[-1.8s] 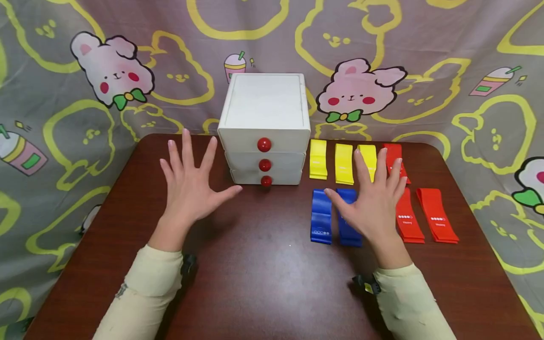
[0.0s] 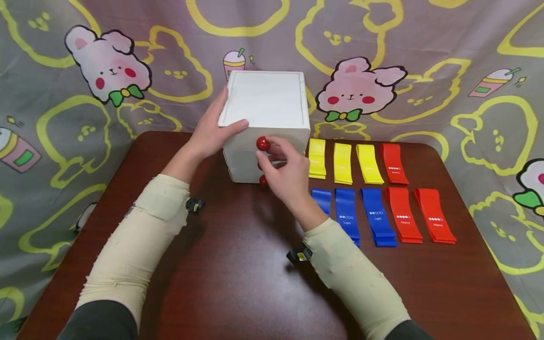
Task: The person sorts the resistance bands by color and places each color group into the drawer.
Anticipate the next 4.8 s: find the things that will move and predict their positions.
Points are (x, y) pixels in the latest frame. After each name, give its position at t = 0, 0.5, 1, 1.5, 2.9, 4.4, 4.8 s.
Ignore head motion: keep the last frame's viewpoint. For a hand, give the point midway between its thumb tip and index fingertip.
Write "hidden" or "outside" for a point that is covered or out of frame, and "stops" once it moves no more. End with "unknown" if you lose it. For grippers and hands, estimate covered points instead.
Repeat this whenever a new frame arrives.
white drawer with red knob: (264, 139) (263, 139) (263, 141) (262, 146) (262, 163) stops
right hand: (261, 146) (261, 142) (261, 145) (260, 153) (260, 184) (309, 199) (319, 186)

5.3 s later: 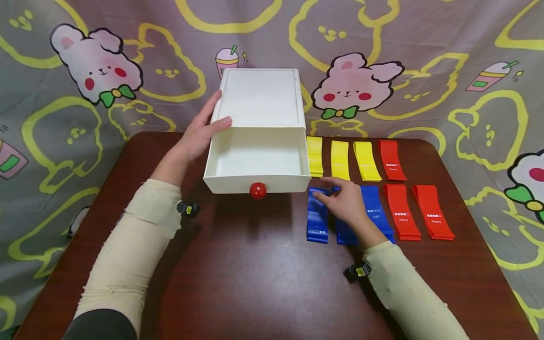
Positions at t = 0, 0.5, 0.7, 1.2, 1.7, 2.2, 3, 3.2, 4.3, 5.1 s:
blue resistance band: (318, 216) (318, 216) (318, 217) (320, 218) (321, 217) (332, 198) (370, 155) (381, 143) (282, 112) (243, 146)
right hand: (317, 187) (320, 190) (320, 193) (321, 195) (332, 194) (343, 182) (388, 142) (399, 128) (300, 83) (247, 125)

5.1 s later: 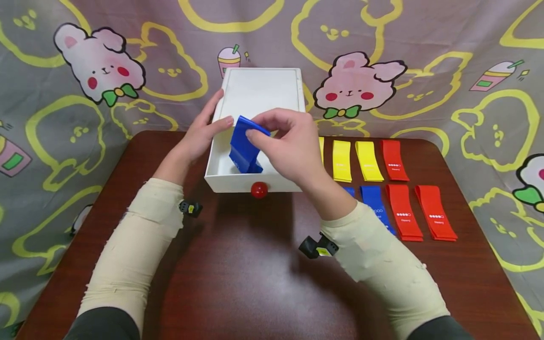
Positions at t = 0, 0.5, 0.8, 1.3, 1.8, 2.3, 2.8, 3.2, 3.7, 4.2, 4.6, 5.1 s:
blue resistance band: (245, 145) (253, 152) (263, 153) (271, 155) stops
blue resistance band: (350, 192) (350, 192) (350, 192) (350, 192) (350, 192) (350, 192) (350, 192) (350, 192) (350, 192) (350, 192) (347, 215) (346, 216)
right hand: (249, 124) (259, 129) (271, 132) (283, 134) (291, 132) (307, 130) (333, 140) (342, 157) (346, 174) (347, 185) (345, 189) (345, 192)

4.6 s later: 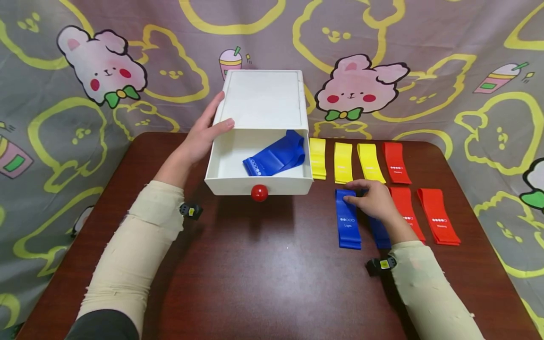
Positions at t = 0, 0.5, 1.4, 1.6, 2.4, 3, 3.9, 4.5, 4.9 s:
blue resistance band: (348, 219) (347, 219) (346, 218) (345, 215) (344, 187) (353, 156) (356, 113) (296, 105) (253, 126)
right hand: (347, 192) (347, 195) (350, 193) (352, 191) (359, 174) (372, 146) (384, 92) (317, 82) (266, 104)

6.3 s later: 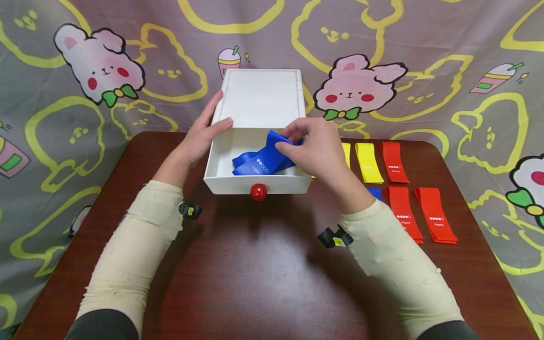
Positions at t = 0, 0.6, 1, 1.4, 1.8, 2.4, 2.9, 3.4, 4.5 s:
blue resistance band: (375, 194) (375, 194) (375, 194) (375, 194) (375, 194) (375, 194) (375, 194) (376, 221) (372, 221)
right hand: (279, 140) (291, 142) (315, 140) (339, 144) (355, 153) (367, 169) (371, 184) (373, 188) (373, 191)

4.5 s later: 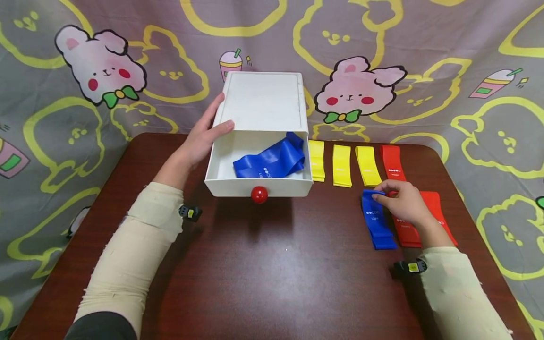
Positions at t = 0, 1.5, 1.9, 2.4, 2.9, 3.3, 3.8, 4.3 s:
blue resistance band: (377, 219) (354, 164) (356, 130) (344, 100) (282, 124) (244, 131) (253, 151) (260, 158)
right hand: (374, 194) (372, 151) (380, 114) (375, 81) (301, 99) (257, 110) (264, 129) (277, 140)

